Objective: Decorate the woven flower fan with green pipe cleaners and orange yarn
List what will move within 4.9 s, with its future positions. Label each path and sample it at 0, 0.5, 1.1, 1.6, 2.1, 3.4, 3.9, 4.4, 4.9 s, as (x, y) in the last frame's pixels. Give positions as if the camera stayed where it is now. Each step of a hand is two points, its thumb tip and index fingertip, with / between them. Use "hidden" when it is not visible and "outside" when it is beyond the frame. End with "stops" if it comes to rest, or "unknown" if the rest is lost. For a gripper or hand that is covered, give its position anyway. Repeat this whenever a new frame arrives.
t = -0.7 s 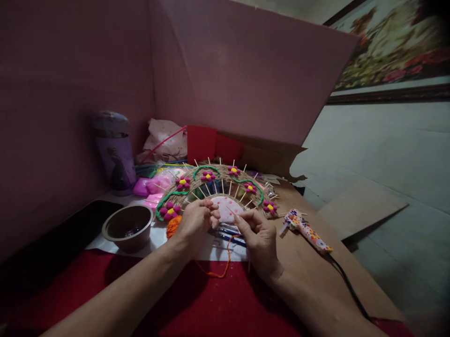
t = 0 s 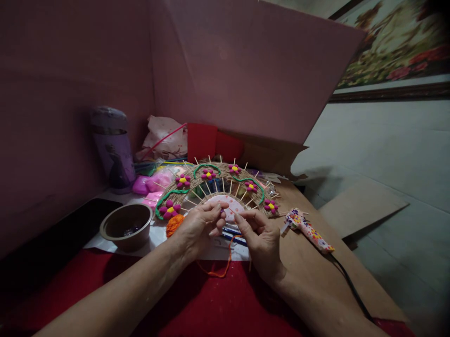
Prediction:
right hand: (235, 217)/(235, 220) (235, 221)/(235, 228) (234, 222)/(237, 231) (234, 221)/(235, 230) (233, 221)/(235, 230) (234, 222)/(236, 230) (234, 220)/(232, 223) (238, 219)/(236, 222) (238, 219)/(236, 221)

